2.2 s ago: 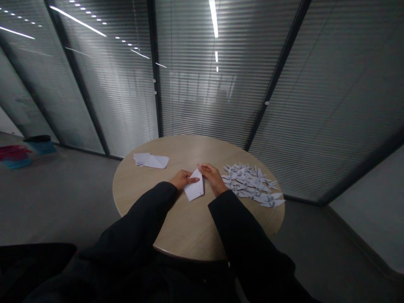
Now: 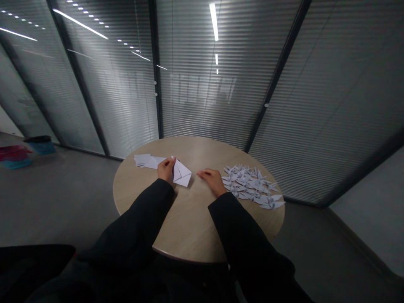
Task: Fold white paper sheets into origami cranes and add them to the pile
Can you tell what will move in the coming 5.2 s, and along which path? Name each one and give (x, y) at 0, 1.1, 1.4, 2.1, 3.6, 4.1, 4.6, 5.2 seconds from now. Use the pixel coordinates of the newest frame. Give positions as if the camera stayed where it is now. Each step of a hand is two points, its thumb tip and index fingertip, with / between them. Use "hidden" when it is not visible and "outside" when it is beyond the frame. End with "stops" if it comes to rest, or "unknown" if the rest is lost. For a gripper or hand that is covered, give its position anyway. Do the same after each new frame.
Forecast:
partly folded white paper sheet: (181, 174) (192, 181) (194, 186) (204, 179) (195, 178) (195, 180) (194, 176) (192, 174)
left hand: (177, 157)/(177, 163) (196, 172)/(192, 178) (199, 178)/(194, 183) (199, 176)/(197, 183) (193, 170)/(190, 175) (196, 173)/(193, 175) unknown
right hand: (198, 173)/(197, 177) (197, 172)/(197, 174) (198, 171)/(200, 175) (211, 164)/(211, 169) (198, 172)/(204, 164) (203, 176)/(205, 166) (202, 173)/(204, 165) (200, 171)/(199, 162)

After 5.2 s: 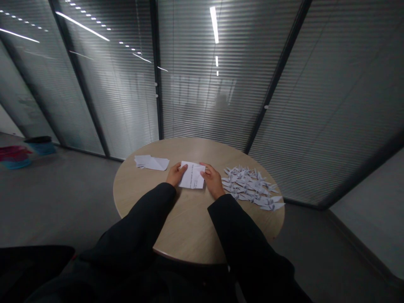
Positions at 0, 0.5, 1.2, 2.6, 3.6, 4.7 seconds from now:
partly folded white paper sheet: (193, 175) (189, 177) (187, 177) (191, 181) stops
right hand: (200, 172)/(199, 163) (200, 175)/(192, 168) (197, 177)/(188, 173) (193, 175)/(195, 177) (194, 177)/(196, 180) (193, 178)/(196, 180)

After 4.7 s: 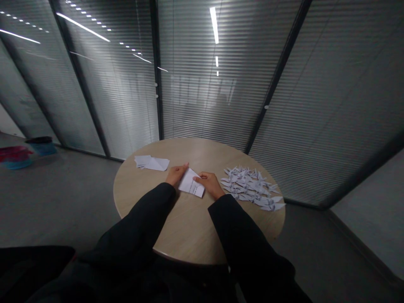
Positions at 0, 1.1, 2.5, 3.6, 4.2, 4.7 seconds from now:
left hand: (189, 164)/(189, 173) (194, 174)/(191, 175) (189, 169)/(186, 169) (185, 165)/(178, 162) (180, 163)/(175, 162) (179, 166)/(178, 163)
right hand: (194, 178)/(196, 181) (193, 178)/(195, 182) (197, 176)/(197, 177) (196, 176)/(197, 178) (200, 174)/(199, 176) (204, 172)/(204, 174)

